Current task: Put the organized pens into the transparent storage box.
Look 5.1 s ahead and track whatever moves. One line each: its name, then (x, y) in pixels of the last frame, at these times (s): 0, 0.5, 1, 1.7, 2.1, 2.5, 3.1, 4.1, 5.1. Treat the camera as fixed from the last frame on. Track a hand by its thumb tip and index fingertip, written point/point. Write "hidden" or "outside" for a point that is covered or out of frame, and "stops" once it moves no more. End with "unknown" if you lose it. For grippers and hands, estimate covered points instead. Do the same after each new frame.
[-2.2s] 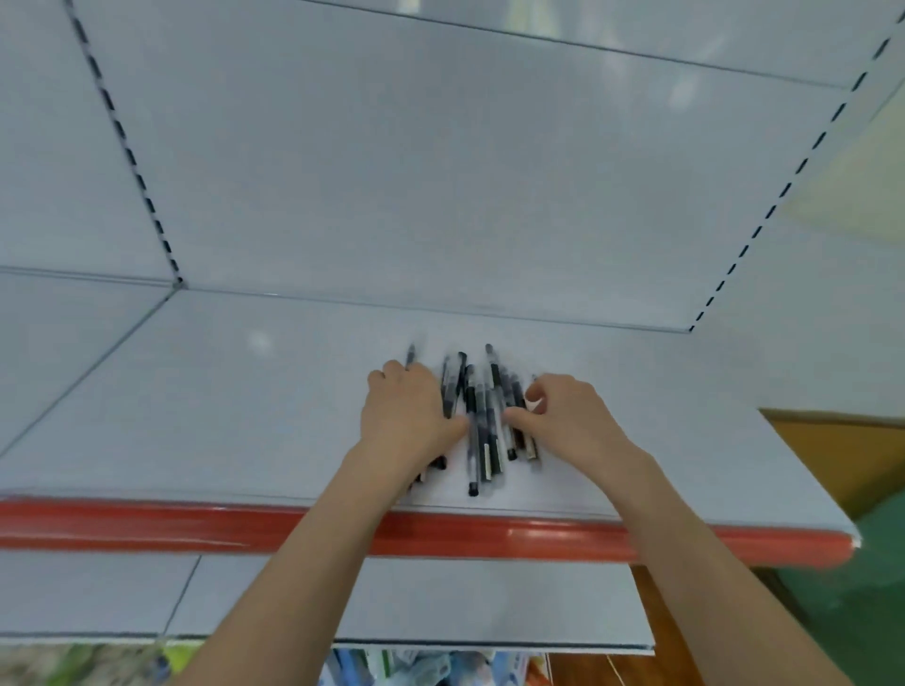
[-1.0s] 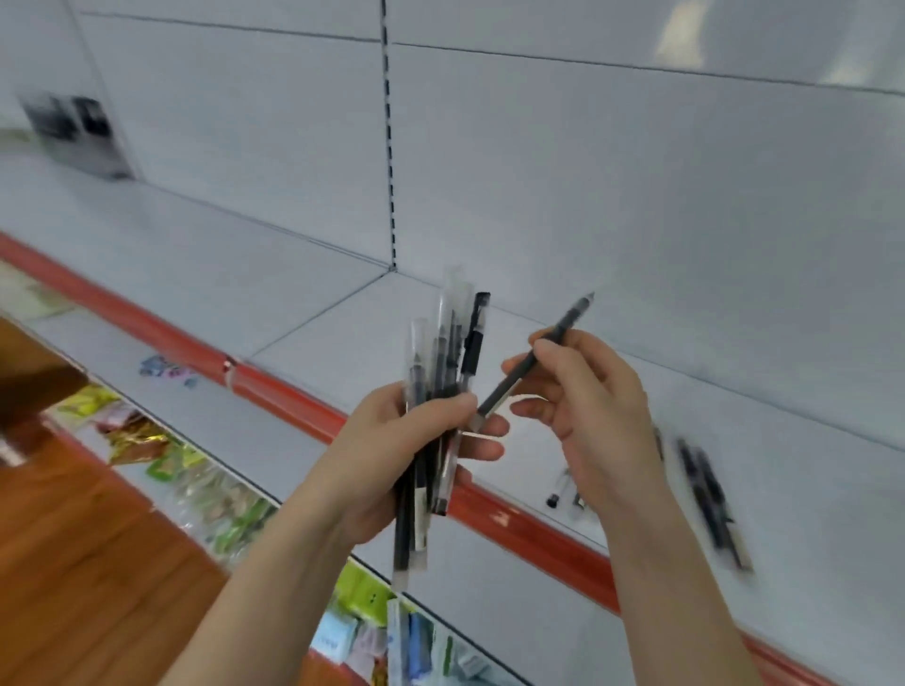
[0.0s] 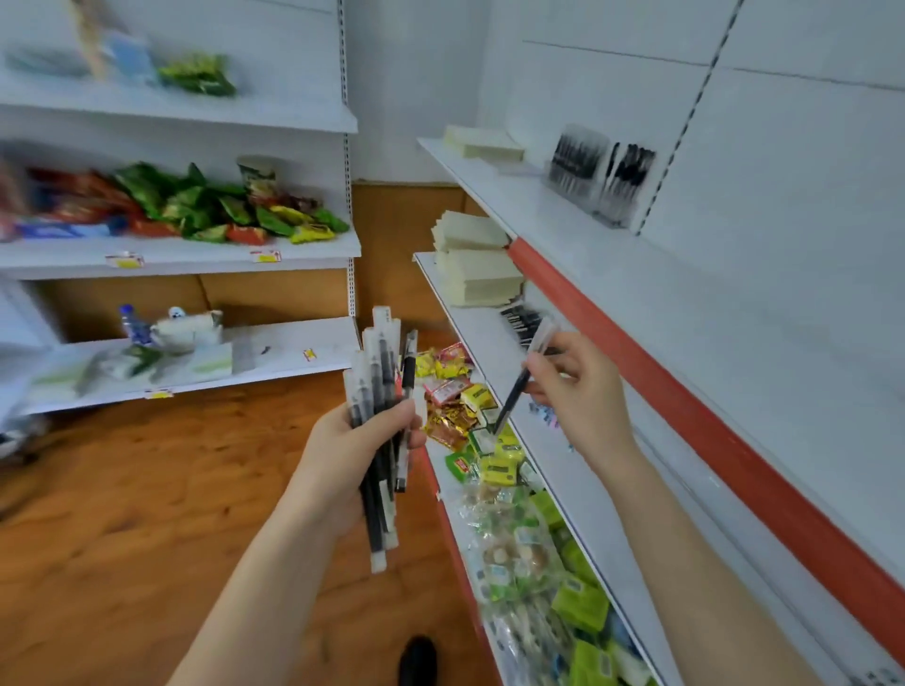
bunch of black pens: (379, 431) (333, 266) (364, 186) (482, 157) (506, 152) (519, 146) (523, 154) (532, 160) (524, 160)
black pen with clear cap: (520, 379) (429, 243) (469, 181) (588, 139) (590, 151) (589, 165) hidden hidden hidden
gel pen with black cap: (407, 396) (348, 248) (378, 176) (497, 147) (522, 139) (538, 137) (594, 139) hidden hidden
black pen with clear cap: hidden hidden hidden hidden hidden hidden hidden (555, 156) (591, 145)
left hand: (416, 400)/(418, 407) (353, 245)/(356, 250) (380, 178)/(383, 179) (499, 146)/(500, 146) (521, 141)/(524, 142) (535, 139)/(536, 139) (541, 145)/(536, 148) (548, 154)/(551, 152) (540, 151)/(542, 151)
right hand: (527, 354)/(531, 346) (433, 223)/(434, 219) (479, 162)/(486, 162) (596, 123)/(603, 125) (599, 132)/(604, 137) (597, 150)/(607, 153) (608, 119)/(610, 118) (575, 135)/(573, 138) (604, 129)/(612, 129)

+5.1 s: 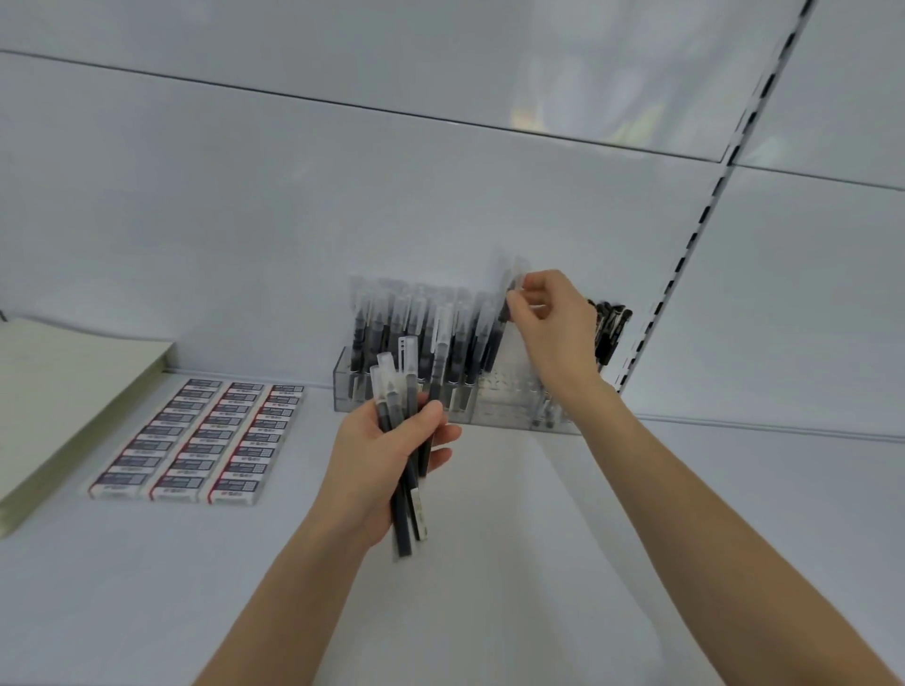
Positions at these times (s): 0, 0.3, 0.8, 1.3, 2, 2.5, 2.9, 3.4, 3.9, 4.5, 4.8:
bunch of black pens: (406, 446) (407, 449) (399, 447) (392, 459) (407, 451) (401, 452) (407, 451) (398, 447) (397, 456) hidden hidden
black pen with clear cap: (501, 322) (487, 355) hidden hidden hidden hidden hidden hidden hidden hidden hidden
black pen with clear cap: (436, 385) (443, 388) (525, 324) (491, 357) hidden hidden hidden hidden hidden hidden hidden
black pen with clear cap: hidden hidden hidden (429, 420) (546, 316) (512, 327) (503, 353) hidden hidden hidden hidden
black pen with clear cap: hidden hidden hidden hidden hidden (428, 431) (439, 435) (540, 332) (507, 355) hidden hidden
black pen with clear cap: hidden hidden hidden hidden hidden hidden hidden hidden (408, 431) (513, 371) (535, 333)
black pen with clear cap: hidden hidden hidden hidden hidden hidden hidden hidden hidden (414, 460) (397, 473)
left hand: (439, 402)/(438, 399) (441, 404)/(442, 400) (439, 391)/(437, 402) (434, 415)/(434, 404) (450, 396)/(451, 402) (441, 403)/(443, 395) (445, 406)/(448, 399) (425, 384)/(441, 394) (429, 401)/(436, 395) (450, 392)/(470, 394) (418, 390)/(433, 419)
right hand: (517, 286)/(519, 277) (495, 328)/(501, 321) (564, 275)/(558, 276) (493, 325)/(493, 330) (566, 272)/(570, 271) (521, 284)/(526, 281) (524, 316)/(518, 321) (581, 264)/(569, 270) (515, 305)/(512, 317) (567, 301)/(562, 303) (568, 271)/(564, 267)

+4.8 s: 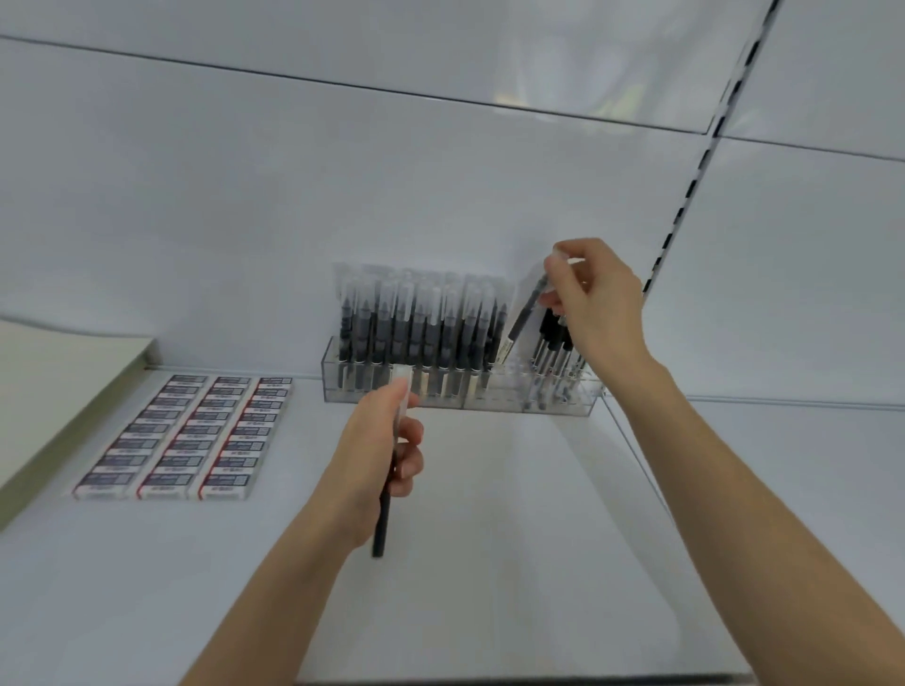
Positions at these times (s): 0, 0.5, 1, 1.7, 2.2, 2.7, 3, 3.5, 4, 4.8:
black pen with clear cap: (523, 314) (495, 346) hidden hidden hidden hidden hidden hidden hidden hidden
black pen with clear cap: (389, 461) (419, 431) (541, 343) (520, 300) (526, 303) (508, 337) (500, 341) hidden hidden hidden
left hand: (407, 377)/(423, 405) (424, 397)/(432, 380) (470, 430)/(465, 397) (459, 484)/(439, 434) (459, 482)/(439, 433) (458, 484)/(440, 435) (458, 481)/(437, 439) (659, 590)/(607, 564) outside outside
right hand: (555, 250)/(550, 246) (512, 297)/(518, 286) (570, 289)/(582, 288) (538, 248)/(536, 234) (547, 254)/(546, 241) (529, 288)/(517, 280) (533, 306)/(528, 279) (822, 523)/(814, 499) outside outside

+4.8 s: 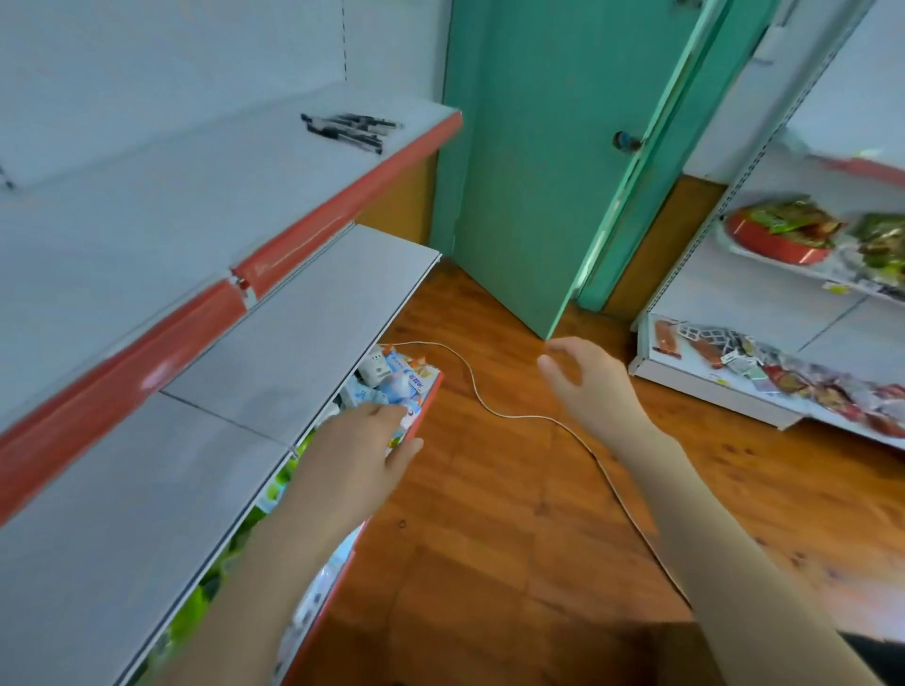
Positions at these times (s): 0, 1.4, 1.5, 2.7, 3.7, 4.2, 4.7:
bunch of black pens: (346, 132) (354, 144) (351, 146) (328, 120) (360, 254) outside hidden
black pen with clear cap: hidden (387, 119) (380, 122) (377, 120) (344, 184) (115, 601) hidden
left hand: (422, 430)/(407, 402) (374, 123)/(366, 135) (373, 118)/(363, 133) (351, 102)/(359, 105) (384, 196)/(371, 206) (379, 627)/(354, 644) unknown
right hand: (540, 353)/(543, 334) (398, 112)/(394, 116) (388, 119)/(384, 124) (370, 127)/(387, 117) (337, 163)/(365, 194) (82, 637)/(72, 644) unknown

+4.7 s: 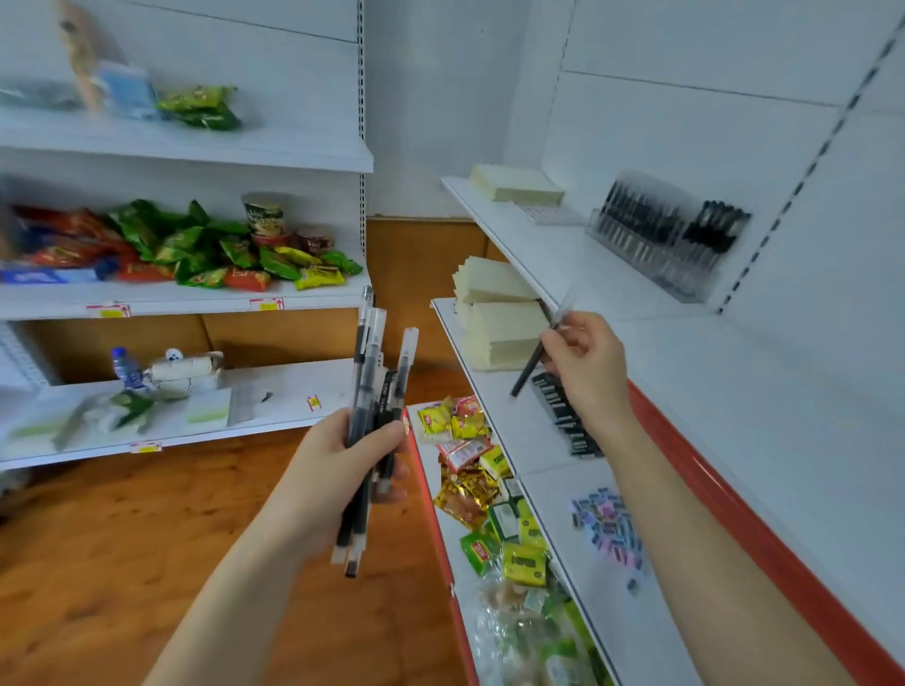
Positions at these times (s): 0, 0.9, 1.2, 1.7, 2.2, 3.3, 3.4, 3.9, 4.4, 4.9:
bunch of black pens: (369, 431) (490, 223) (536, 221) (563, 207) (569, 200) (580, 199) (581, 202) (575, 197) (576, 198) (593, 205)
black pen with clear cap: (543, 344) (642, 236) (667, 215) (671, 199) (665, 220) hidden hidden hidden hidden hidden
black pen with clear cap: (399, 396) (505, 221) (557, 210) (584, 197) (592, 192) (676, 203) (676, 205) (666, 215) (664, 221) hidden
gel pen with black cap: hidden hidden hidden hidden hidden hidden hidden (586, 199) (588, 200) (603, 207)
left hand: (407, 420)/(410, 425) (507, 225)/(506, 227) (553, 219)/(552, 223) (578, 206)/(578, 210) (579, 200)/(580, 203) (593, 194)/(592, 203) (591, 200)/(594, 206) (586, 199)/(589, 196) (587, 200)/(590, 198) (602, 207)/(607, 205)
right hand: (544, 329)/(552, 320) (662, 209)/(700, 191) (689, 184)/(719, 165) (689, 171)/(705, 161) (686, 195)/(695, 202) (704, 163)/(713, 168) (702, 165)/(712, 170) (684, 180)/(688, 199) (679, 194)/(692, 201) (624, 192)/(624, 190)

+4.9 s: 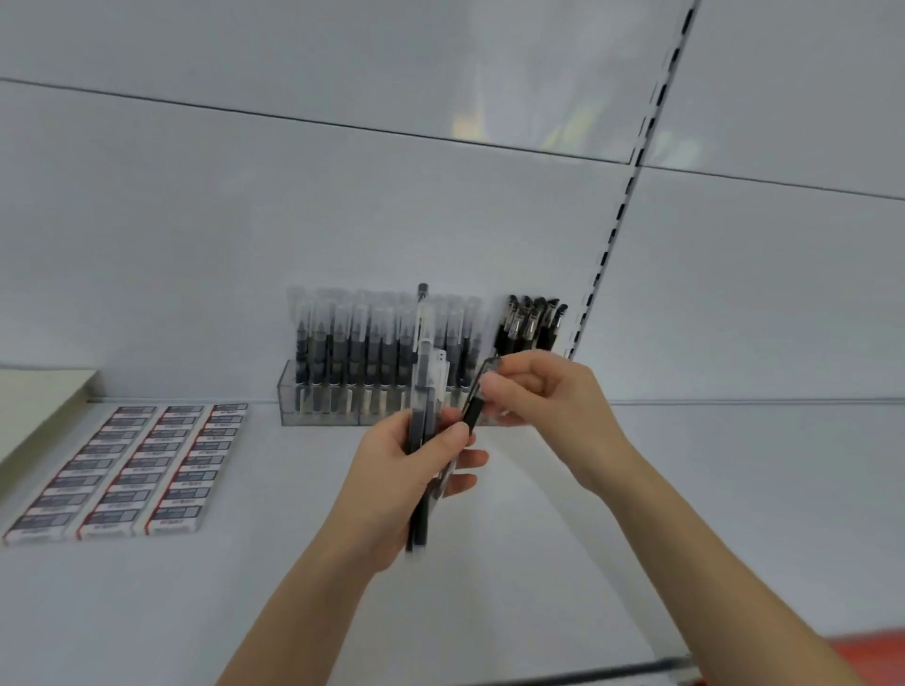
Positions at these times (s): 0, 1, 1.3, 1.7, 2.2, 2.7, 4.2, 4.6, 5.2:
bunch of black pens: (424, 427) (415, 426) (427, 426) (439, 438) (382, 430) (366, 428) (365, 412) stops
gel pen with black cap: (467, 424) (547, 331) (538, 356) hidden hidden hidden hidden hidden hidden
black pen with clear cap: hidden hidden hidden (451, 452) (526, 313) (495, 322) hidden hidden hidden
black pen with clear cap: hidden hidden hidden hidden (389, 459) (376, 461) (521, 336) (497, 334) (483, 356)
left hand: (463, 425)/(466, 415) (439, 410)/(444, 430) (452, 420)/(463, 431) (464, 423)/(472, 435) (405, 426)/(424, 432) (395, 427)/(405, 431) (390, 426)/(405, 420) stops
right hand: (481, 377)/(486, 376) (562, 283)/(565, 281) (543, 325)/(550, 325) (472, 375)/(473, 387) (565, 258)/(565, 247) (512, 259)/(510, 259) (567, 270)/(562, 267) (518, 266)/(515, 265) (490, 305)/(495, 313)

